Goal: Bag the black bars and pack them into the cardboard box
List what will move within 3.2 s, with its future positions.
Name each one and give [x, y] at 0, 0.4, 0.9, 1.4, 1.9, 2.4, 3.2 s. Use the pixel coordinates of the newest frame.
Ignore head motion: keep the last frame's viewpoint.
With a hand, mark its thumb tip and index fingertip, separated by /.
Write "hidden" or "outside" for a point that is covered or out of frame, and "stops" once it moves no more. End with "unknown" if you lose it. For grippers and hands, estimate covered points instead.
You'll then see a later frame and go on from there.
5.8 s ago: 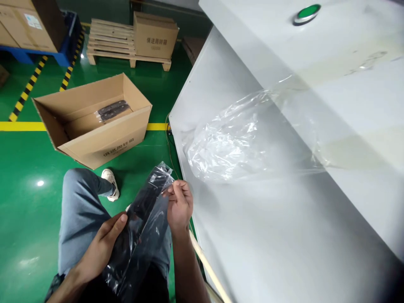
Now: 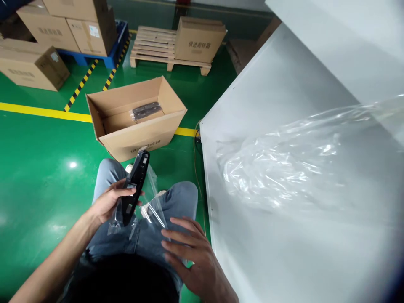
black plastic bar: [134, 185] [125, 169] [132, 172] [135, 174] [133, 178] [156, 186] [158, 190]
small clear plastic bag: [143, 198] [144, 182] [147, 176] [149, 178] [145, 185] [157, 177] [160, 179]
left hand: [139, 189]/[138, 183] [132, 173]/[129, 169] [147, 184]/[139, 175] [152, 181]/[141, 172] [148, 183]/[140, 175] [160, 204]/[159, 188] [156, 203]/[155, 197]
right hand: [165, 252]/[158, 243] [164, 234]/[160, 237] [147, 207]/[144, 208] [142, 217]/[135, 220] [131, 231]/[124, 231] [163, 175]/[165, 168] [170, 168]/[170, 170]

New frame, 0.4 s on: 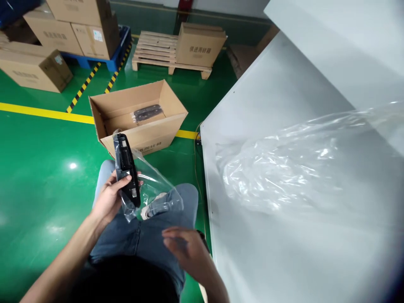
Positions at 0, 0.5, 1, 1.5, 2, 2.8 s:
black plastic bar: [127, 170] [134, 174] [136, 176] [135, 179] [157, 187] [159, 191]
small clear plastic bag: [145, 183] [149, 178] [151, 180] [146, 187] [158, 179] [161, 181]
left hand: [134, 174]/[131, 170] [149, 185]/[140, 176] [154, 183]/[142, 174] [149, 185]/[142, 176] [161, 206]/[160, 189] [157, 205]/[157, 199]
right hand: [165, 236]/[161, 239] [148, 208]/[145, 210] [143, 219]/[136, 221] [132, 232]/[125, 232] [165, 177]/[166, 170] [172, 169]/[172, 172]

